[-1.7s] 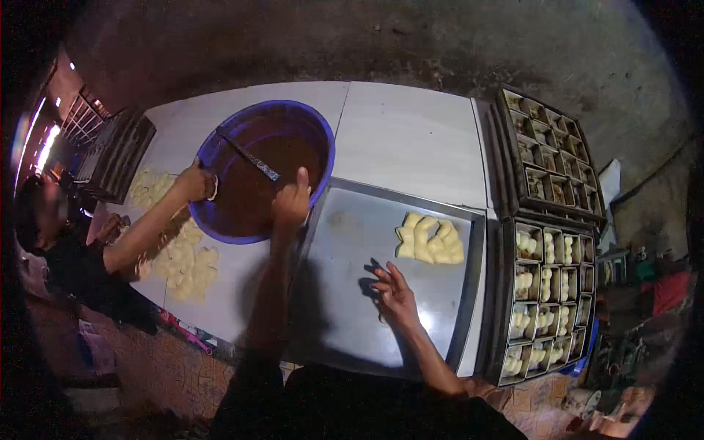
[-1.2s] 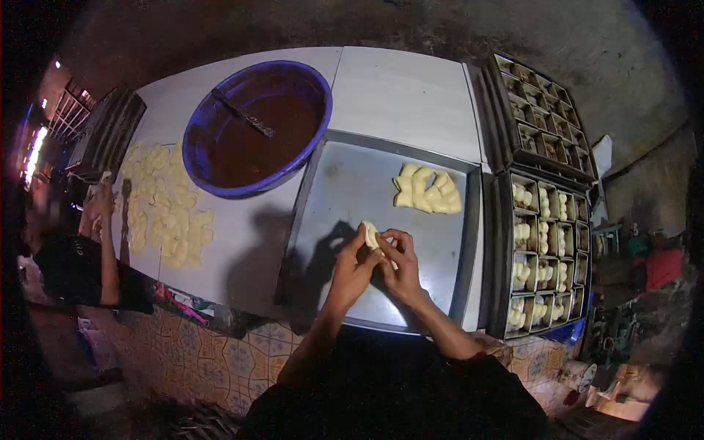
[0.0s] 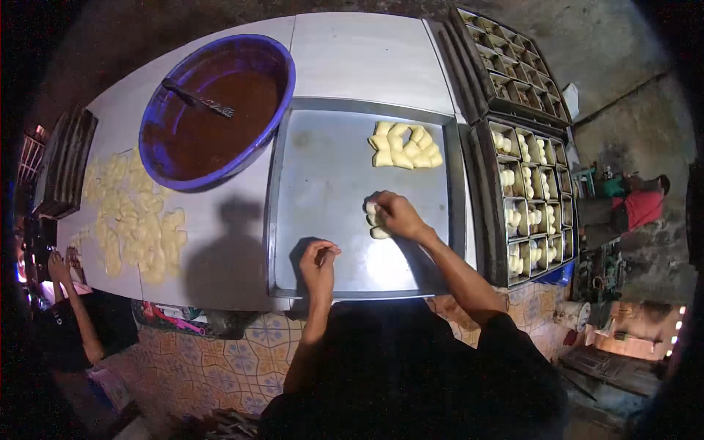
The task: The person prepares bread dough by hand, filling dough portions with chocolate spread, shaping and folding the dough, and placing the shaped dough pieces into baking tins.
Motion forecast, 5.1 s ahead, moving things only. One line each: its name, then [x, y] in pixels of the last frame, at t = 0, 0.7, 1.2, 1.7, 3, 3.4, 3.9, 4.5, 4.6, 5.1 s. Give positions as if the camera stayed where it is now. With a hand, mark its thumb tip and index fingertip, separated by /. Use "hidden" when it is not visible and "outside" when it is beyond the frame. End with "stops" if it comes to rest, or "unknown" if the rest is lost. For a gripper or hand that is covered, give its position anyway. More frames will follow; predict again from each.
row of filled dough rolls: [375, 219] [437, 236] [559, 200] hidden [568, 213] stops
pale dough piece: hidden hidden hidden hidden [400, 240] [384, 241] [333, 172] [274, 133] [337, 170] [372, 221]
left hand: [337, 247]/[334, 244] [357, 229]/[358, 225] [371, 220]/[372, 220] [370, 229]/[367, 227] [392, 225]/[398, 209] [370, 234]/[378, 226] [299, 154]/[329, 152] [247, 105]/[278, 132] [276, 131]/[328, 153] [367, 225]/[362, 209]
right hand: [383, 208]/[373, 199] [450, 215]/[440, 199] [566, 198]/[572, 191] [565, 207]/[569, 195] [413, 233]/[412, 217] [378, 240]/[367, 223] [416, 208]/[405, 175] [374, 195]/[368, 180] [372, 188]/[357, 183] [377, 225]/[372, 214]

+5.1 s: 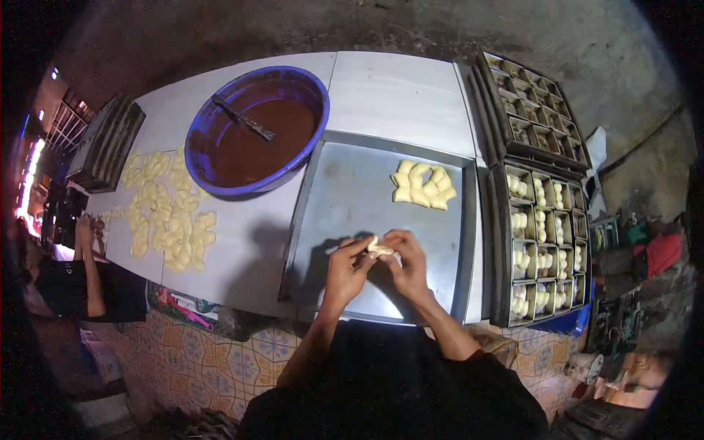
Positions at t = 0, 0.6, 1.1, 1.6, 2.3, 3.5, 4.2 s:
pale dough piece: [380, 249] [385, 265] [385, 276] [393, 259] stops
pale dough piece: hidden hidden [451, 192] [452, 192] [401, 255] [301, 146] [388, 262]
left hand: [375, 251]/[373, 238] [387, 263]/[371, 243] [380, 269]/[364, 240] [393, 272]/[391, 251] [388, 249]/[397, 236] [307, 132]/[295, 145] [382, 265]/[381, 252]
right hand: [384, 253]/[380, 242] [388, 258]/[386, 251] [383, 273]/[376, 252] [448, 190]/[454, 182] [404, 259]/[405, 244] [384, 234]/[390, 206] [393, 261]/[393, 251]

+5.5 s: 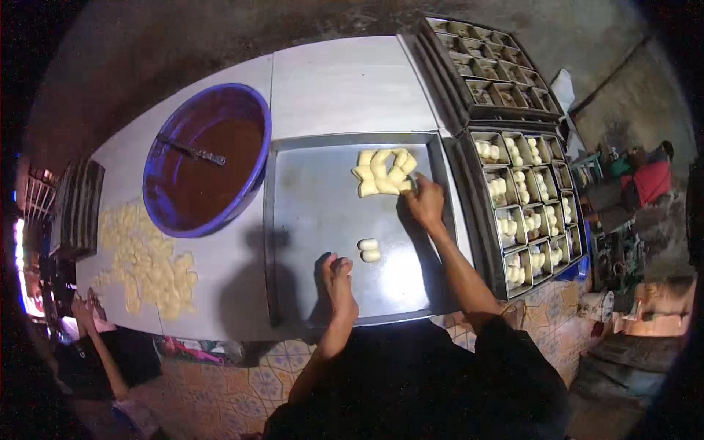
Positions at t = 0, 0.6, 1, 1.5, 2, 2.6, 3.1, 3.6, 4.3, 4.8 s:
pale dough piece: [405, 185] [349, 272] [355, 265] [271, 177] [285, 191] [355, 258] [369, 281] hidden hidden hidden
row of filled dough rolls: hidden hidden hidden hidden hidden hidden hidden [360, 248] [482, 261] [571, 237]
left hand: [346, 259]/[340, 253] [341, 258]/[347, 240] [354, 264]/[350, 258] [221, 174]/[269, 160] [240, 171]/[284, 183] [350, 259]/[346, 249] [367, 272]/[354, 248] [331, 261]/[328, 253] [337, 261]/[337, 252] [349, 243]/[353, 244]
right hand: [412, 188]/[411, 175] [361, 270]/[353, 243] [362, 235]/[346, 230] [355, 232]/[347, 194] [343, 222]/[341, 203] [361, 248]/[355, 244] [363, 269]/[357, 245] [371, 235]/[363, 230] [479, 246]/[471, 231] [566, 234]/[576, 217]

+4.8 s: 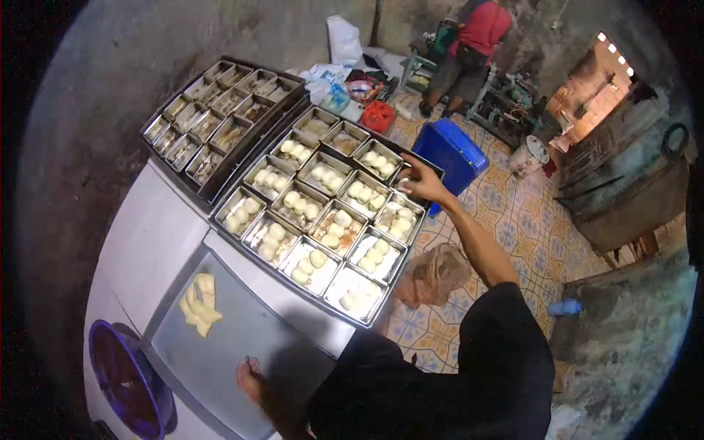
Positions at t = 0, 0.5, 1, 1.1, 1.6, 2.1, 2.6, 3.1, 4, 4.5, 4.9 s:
pale dough piece: hidden hidden [213, 280] [217, 291] [233, 396] [222, 425] [132, 384] [197, 395] [249, 396] [235, 376] [235, 376]
left hand: [242, 361]/[246, 358] [260, 363]/[253, 359] [251, 385]/[249, 379] [244, 391]/[243, 385] [232, 390]/[232, 377] [220, 416]/[218, 412] [127, 377]/[137, 375] [161, 412]/[180, 387] [242, 393]/[229, 391] [242, 391]/[229, 385] [233, 391]/[229, 386]
right hand: [404, 179]/[401, 152] [374, 188]/[367, 174] [210, 283]/[211, 273] [215, 293]/[215, 284] [240, 397]/[222, 390] [213, 426]/[207, 418] [199, 406]/[176, 362] [203, 387]/[201, 383] [240, 393]/[227, 380] [228, 329]/[215, 313] [197, 293]/[194, 283]

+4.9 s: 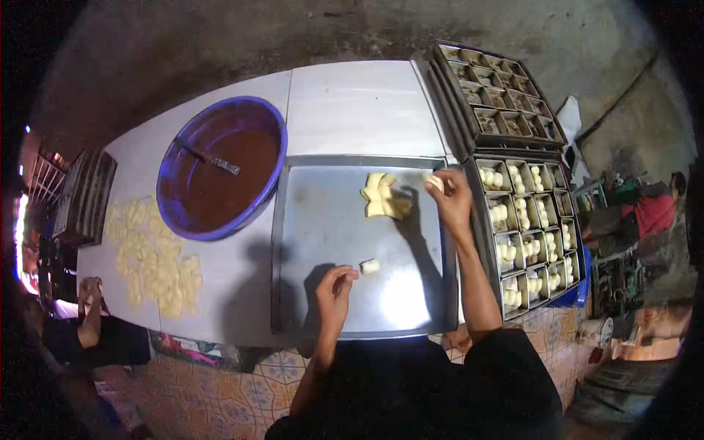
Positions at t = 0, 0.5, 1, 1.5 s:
pale dough piece: [435, 183] [381, 285] [354, 285] [223, 183]
left hand: [352, 275]/[354, 268] [360, 272]/[367, 255] [334, 282]/[342, 276] [249, 155]/[259, 180]
right hand: [424, 186]/[430, 178] [375, 278]/[374, 263] [340, 288]/[329, 272] [358, 250]/[355, 222]

